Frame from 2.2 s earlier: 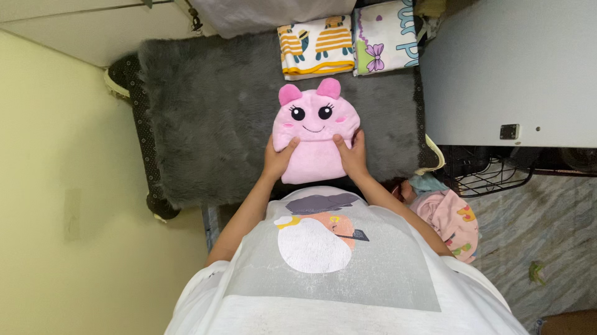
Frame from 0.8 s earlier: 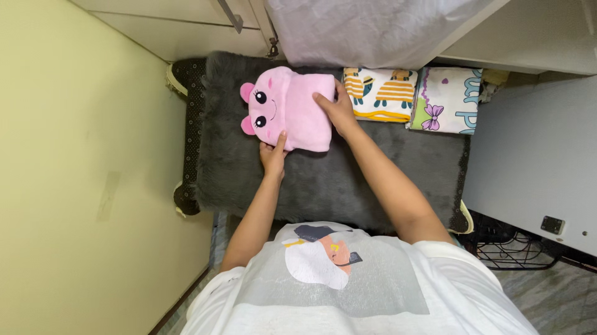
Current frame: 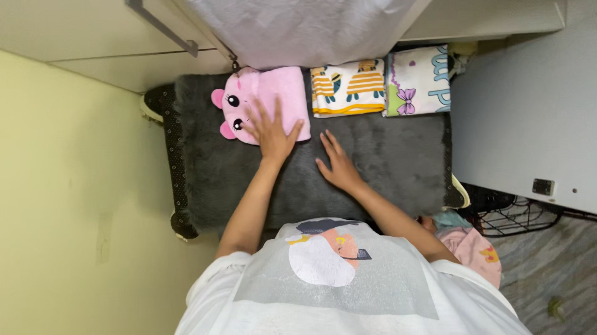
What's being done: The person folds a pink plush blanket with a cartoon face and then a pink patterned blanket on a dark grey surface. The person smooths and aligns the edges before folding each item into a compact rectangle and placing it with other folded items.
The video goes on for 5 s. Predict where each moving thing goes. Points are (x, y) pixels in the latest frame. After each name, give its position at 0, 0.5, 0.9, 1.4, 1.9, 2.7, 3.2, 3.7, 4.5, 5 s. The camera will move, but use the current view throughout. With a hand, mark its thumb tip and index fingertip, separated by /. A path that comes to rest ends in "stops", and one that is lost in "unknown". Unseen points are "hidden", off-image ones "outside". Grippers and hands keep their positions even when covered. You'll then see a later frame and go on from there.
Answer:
pink plush blanket with cartoon face: (265, 105) (265, 106) (263, 105) (261, 119) (292, 172) (272, 98) (265, 75) (236, 190) stops
left hand: (301, 124)/(276, 99) (302, 121)/(277, 98) (265, 132)/(250, 137) (259, 140)/(245, 137) (270, 184)/(264, 172) (255, 109)/(238, 94) (249, 82)/(226, 64) (277, 119)/(253, 97) (294, 169)/(287, 147) (321, 190)/(311, 165)
right hand: (317, 162)/(323, 135) (345, 190)/(350, 166) (348, 190)/(356, 166) (346, 188)/(353, 164) (336, 168)/(341, 141) (294, 110)/(307, 81) (285, 81)/(295, 55) (289, 136)/(299, 103) (329, 182)/(337, 160) (366, 212)/(376, 190)

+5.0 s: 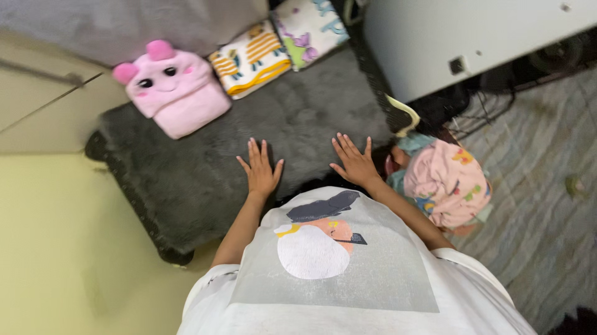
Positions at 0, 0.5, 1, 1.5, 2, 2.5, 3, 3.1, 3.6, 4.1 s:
pink patterned blanket: (448, 182) (448, 182) (448, 182) (453, 198) (460, 214) (456, 217) (459, 216) (459, 225) (447, 221) (436, 205)
left hand: (282, 161)/(262, 141) (355, 183)/(354, 163) (399, 192)/(401, 178) (418, 199)/(413, 202) (461, 224)/(463, 219) (444, 209)/(429, 193) (444, 209)/(442, 213) (447, 212)/(447, 216) (450, 212)/(443, 207) (413, 189)/(399, 191)
right hand: (332, 166)/(335, 140) (399, 203)/(401, 184) (440, 207)/(449, 200) (440, 208)/(446, 206) (484, 219)/(487, 231) (465, 216)/(467, 215) (474, 211)/(493, 216) (487, 219)/(497, 227) (457, 242)/(474, 245) (473, 216)/(480, 205)

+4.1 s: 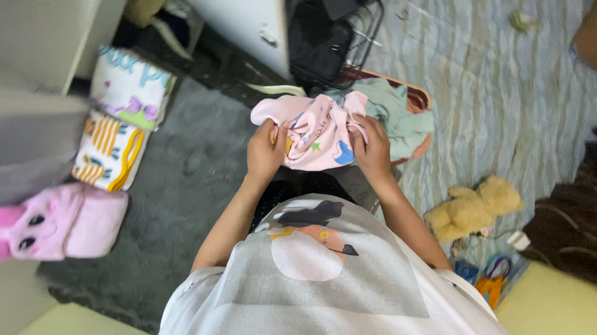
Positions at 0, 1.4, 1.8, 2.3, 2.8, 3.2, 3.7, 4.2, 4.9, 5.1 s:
pink patterned blanket: (315, 132) (148, 113) (159, 88) (157, 82) (148, 75) (147, 77) (142, 79) (155, 84) (157, 89) (147, 77)
left hand: (287, 124)/(277, 131) (119, 152)/(96, 153) (155, 154)/(119, 132) (159, 147)/(127, 131) (151, 131)/(138, 134) (110, 146)/(96, 137) (136, 109)/(89, 111) (143, 114)/(120, 114) (82, 166)/(65, 169) (49, 185)/(35, 174)
right hand: (353, 129)/(355, 115) (179, 78)/(164, 46) (238, 110)/(213, 71) (248, 82)/(218, 74) (225, 3)/outside outside (198, 48)/(162, 8) (203, 72)/(183, 43) outside/(238, 2) outside

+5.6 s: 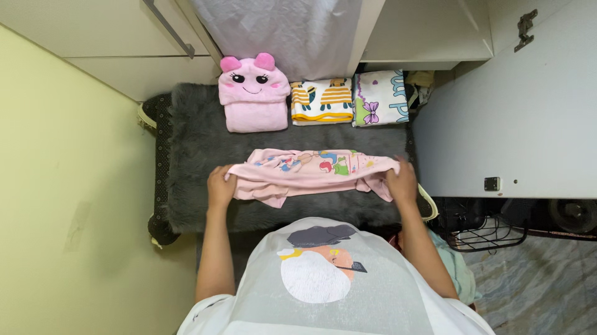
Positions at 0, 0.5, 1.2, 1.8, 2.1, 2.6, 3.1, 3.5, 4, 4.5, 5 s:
pink patterned blanket: (310, 172) (311, 175) (310, 189) (309, 189) (318, 181) (310, 138) (305, 129) (302, 132) (299, 138) (292, 141) (293, 141)
left hand: (235, 172)/(235, 165) (266, 187)/(260, 170) (214, 182)/(214, 178) (172, 190)/(163, 186) (178, 190)/(173, 184) (159, 116)/(151, 117) (229, 158)/(211, 144) (244, 182)/(239, 172) (178, 187)/(175, 184) (227, 196)/(209, 184) (253, 202)/(254, 191)
right hand: (388, 169)/(397, 154) (355, 193)/(360, 168) (405, 184)/(400, 175) (436, 176)/(434, 168) (439, 146)/(442, 143) (436, 84)/(437, 89) (374, 139)/(394, 117) (351, 205)/(364, 176) (377, 196)/(378, 176) (395, 193)/(399, 178) (414, 189)/(414, 180)

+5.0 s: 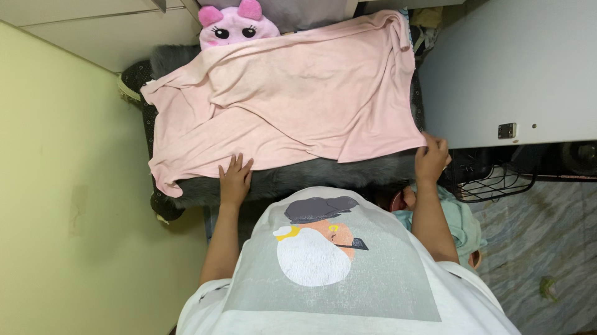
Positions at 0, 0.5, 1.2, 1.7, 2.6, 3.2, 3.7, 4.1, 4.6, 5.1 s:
pink patterned blanket: (287, 100) (287, 100) (287, 114) (285, 112) (279, 112) (276, 109) (282, 111) stops
left hand: (251, 172)/(251, 160) (202, 171)/(201, 159) (190, 199)/(190, 191) (208, 192)/(202, 176) (299, 171)/(295, 148) (298, 170)/(294, 147) (301, 188)/(294, 149) (301, 181)/(294, 149) (300, 181)/(292, 150) (244, 91)/(232, 77)
right hand: (423, 144)/(423, 134) (428, 146)/(425, 134) (423, 167)/(418, 155) (404, 171)/(401, 157) (370, 151)/(375, 144) (387, 137)/(395, 133) (421, 147)/(436, 145) (362, 147)/(377, 126) (365, 151)/(378, 129) (404, 77)/(415, 67)

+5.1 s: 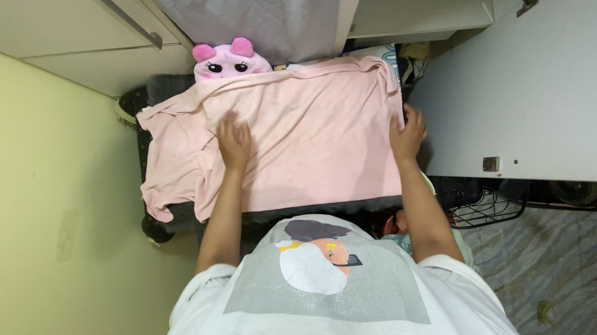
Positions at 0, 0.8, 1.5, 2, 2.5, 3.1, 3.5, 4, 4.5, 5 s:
pink patterned blanket: (280, 140) (296, 131) (290, 134) (289, 133) (286, 134) (308, 130) (314, 129) (318, 126) (320, 129) (314, 132)
left hand: (246, 125)/(235, 113) (200, 74)/(195, 72) (199, 170)/(167, 176) (175, 199)/(171, 210) (180, 167)/(169, 170) (284, 191)/(277, 168) (256, 200)/(235, 186) (248, 202)/(240, 188) (242, 201)/(238, 194) (249, 197)/(248, 197)
right hand: (394, 116)/(404, 107) (437, 32)/(439, 40) (350, 148)/(357, 126) (353, 171)/(363, 149) (351, 171)/(360, 150) (350, 170)/(361, 149) (305, 173)/(310, 152) (297, 155)/(298, 151) (319, 140)/(315, 142) (318, 147)/(328, 140)

